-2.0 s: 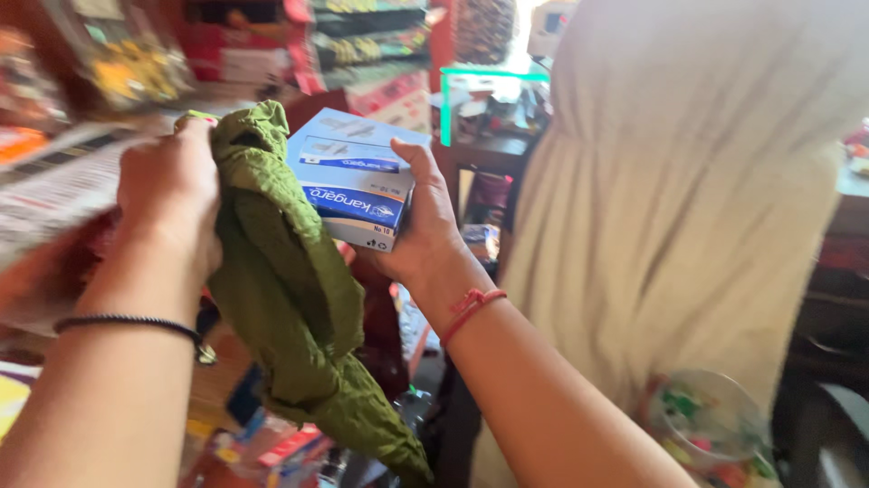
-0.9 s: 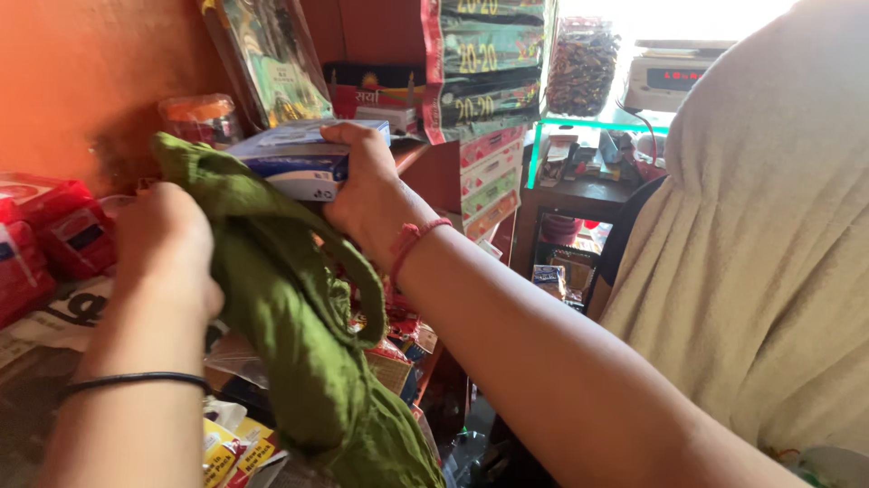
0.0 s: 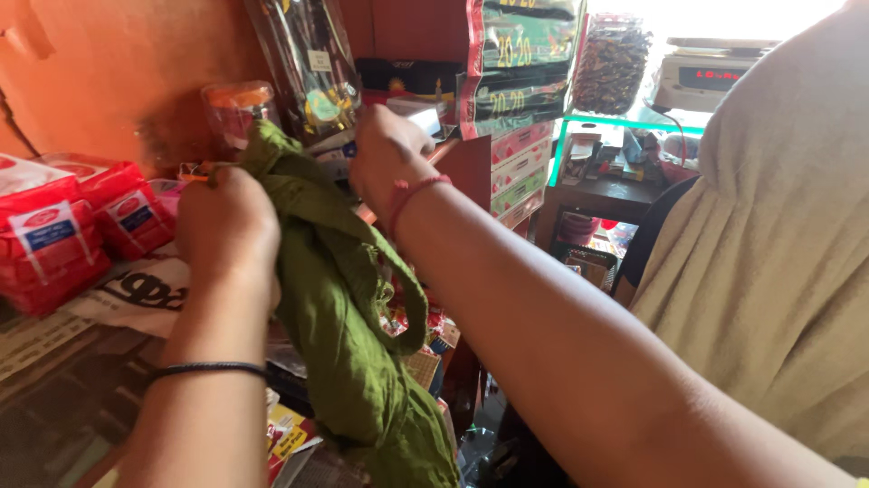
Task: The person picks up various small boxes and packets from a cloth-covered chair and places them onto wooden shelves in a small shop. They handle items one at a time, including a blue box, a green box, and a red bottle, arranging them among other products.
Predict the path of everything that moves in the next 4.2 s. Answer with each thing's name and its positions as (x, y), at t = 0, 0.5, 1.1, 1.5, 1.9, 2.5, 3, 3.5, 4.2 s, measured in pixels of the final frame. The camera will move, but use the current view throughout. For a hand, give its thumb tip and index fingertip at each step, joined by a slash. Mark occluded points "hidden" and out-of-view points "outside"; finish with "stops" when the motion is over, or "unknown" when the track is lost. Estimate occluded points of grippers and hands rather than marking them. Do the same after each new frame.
olive green cloth: (346, 319) (350, 383) (355, 424) (363, 408) (384, 390) (562, 380) (590, 456) (587, 475) (587, 478)
dark blue Montex box: hidden hidden hidden hidden hidden hidden (684, 482) (684, 482) (714, 438)
left hand: (225, 167)/(230, 198) (340, 234)/(297, 217) (323, 233)/(298, 232) (326, 230)/(306, 230) (343, 208)/(316, 208) (549, 242)/(534, 239) (662, 386)/(643, 379) (664, 417)/(650, 409) (671, 417)/(643, 424)
right hand: (357, 164)/(371, 141) (355, 162)/(384, 134) (314, 158)/(386, 130) (331, 216)/(374, 156) (374, 254)/(378, 180) (550, 316)/(540, 254) (660, 430)/(652, 382) (676, 468)/(669, 428) (674, 444)/(693, 422)

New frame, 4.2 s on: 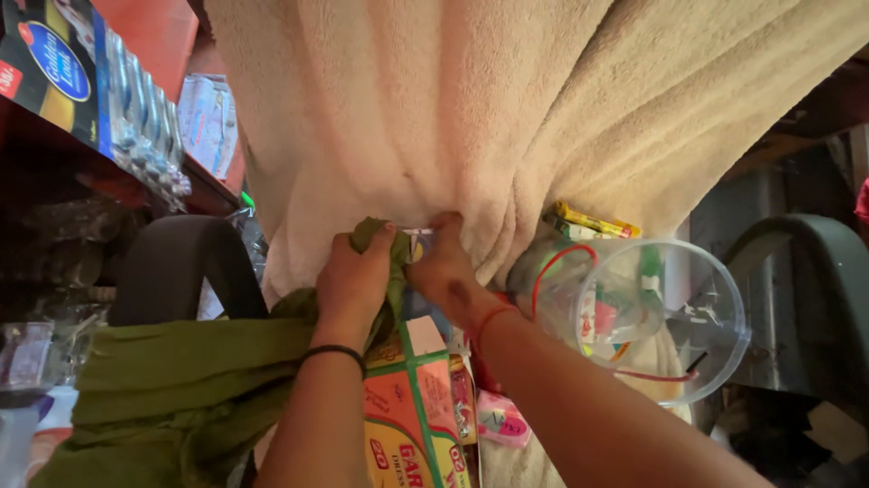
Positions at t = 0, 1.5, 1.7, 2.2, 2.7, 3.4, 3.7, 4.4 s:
olive green cloth: (217, 380) outside hidden outside outside hidden hidden hidden
dark blue Montex box: (418, 278) (171, 447) (202, 382) (279, 251) hidden hidden hidden hidden
left hand: (388, 228)/(358, 239) (186, 125)/outside unknown
right hand: (399, 261)/(436, 218) (293, 217)/(216, 150) (367, 174)/(159, 152) (394, 182)/(207, 164) unknown

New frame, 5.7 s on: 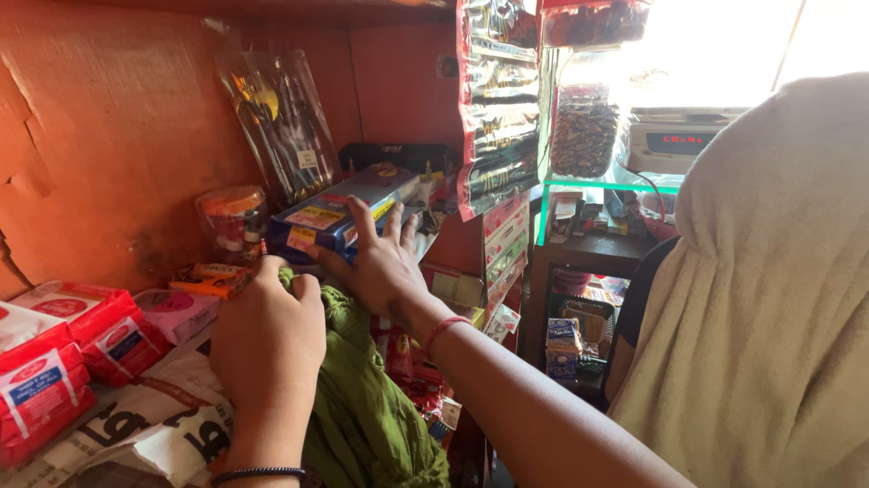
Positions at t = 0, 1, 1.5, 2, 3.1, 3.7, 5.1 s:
olive green cloth: (360, 407) (398, 462) outside outside outside outside outside
dark blue Montex box: (342, 214) (311, 184) (311, 184) hidden hidden hidden hidden
left hand: (300, 275)/(284, 268) (370, 264)/(335, 240) (603, 366)/(577, 346) outside/(679, 487) outside outside outside
right hand: (306, 256)/(353, 191) (413, 303)/(426, 239) (621, 409)/(615, 340) outside/(687, 476) outside outside outside

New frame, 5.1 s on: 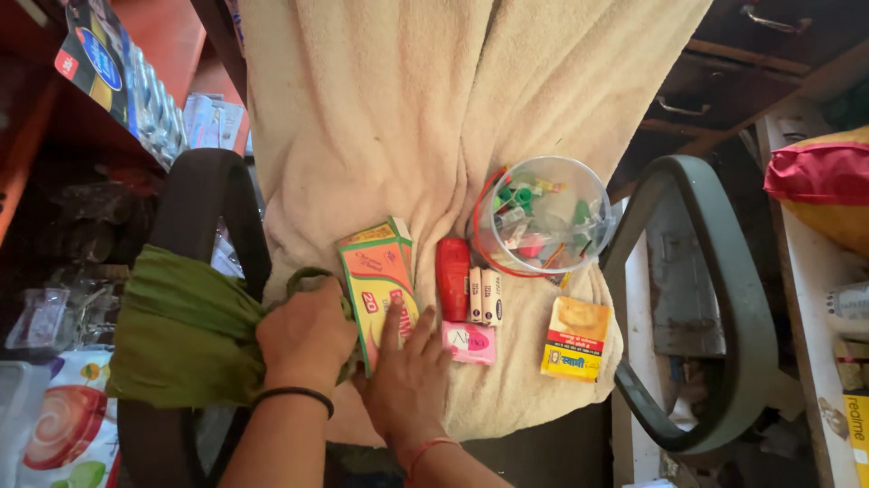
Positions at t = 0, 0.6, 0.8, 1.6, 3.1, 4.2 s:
olive green cloth: (190, 332) (190, 337) (186, 342) (184, 331) (8, 218) (217, 364)
green and orange Garimaa box: (383, 298) (387, 311) (385, 310) (372, 310) outside hidden
left hand: (348, 318)/(333, 302) (345, 322)/(326, 301) (346, 324)/(326, 301) (338, 356)/(324, 330) (432, 12)/outside (136, 11)/outside
right hand: (355, 372)/(400, 297) (365, 397)/(395, 318) (369, 400)/(398, 319) (349, 366)/(380, 345) (319, 156)/(328, 54) (132, 67)/outside

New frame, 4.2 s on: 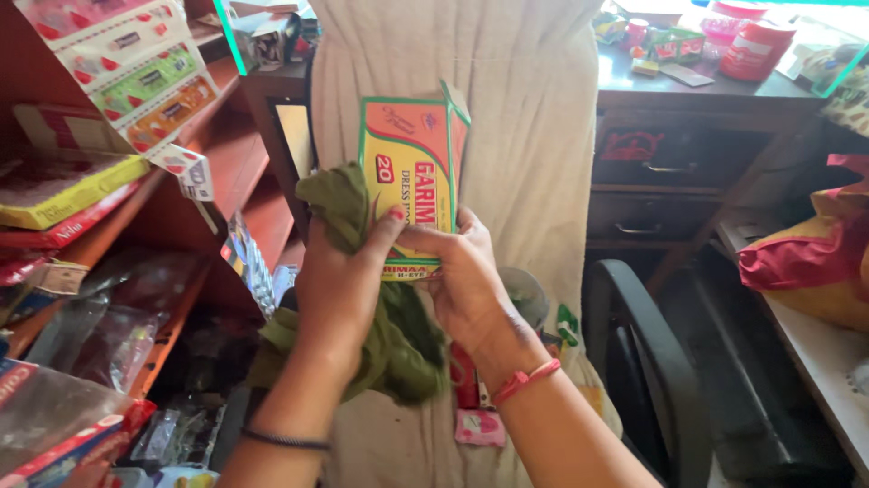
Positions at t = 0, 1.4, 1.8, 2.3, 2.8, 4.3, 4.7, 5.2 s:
olive green cloth: (387, 339) outside outside outside outside outside outside (276, 255)
green and orange Garimaa box: (411, 183) outside outside hidden outside outside outside hidden
left hand: (390, 217)/(354, 191) outside outside outside outside outside outside (280, 287)/(277, 258)
right hand: (396, 227)/(404, 199) outside outside outside outside outside outside (279, 327)/(307, 270)

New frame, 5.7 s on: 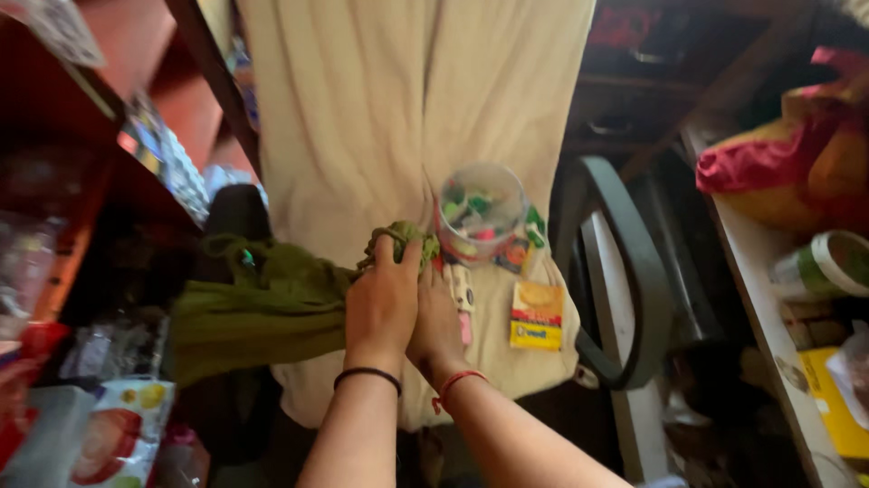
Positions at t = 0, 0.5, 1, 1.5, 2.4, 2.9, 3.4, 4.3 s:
olive green cloth: (272, 312) (300, 339) (322, 339) (287, 353) (353, 308) (253, 303) (51, 349) outside
white Glint soap pack: (460, 287) (460, 287) (467, 267) (434, 288) (350, 213) (253, 190) (12, 173) hidden
left hand: (411, 270)/(414, 245) (442, 282)/(434, 257) (452, 264)/(443, 245) (443, 251)/(430, 230) (302, 161)/(298, 165) (103, 139)/(122, 156) outside unknown
right hand: (398, 304)/(417, 258) (443, 293)/(459, 261) (449, 276)/(485, 258) (417, 292)/(438, 259) (350, 268)/(333, 199) (239, 260)/(247, 162) outside unknown

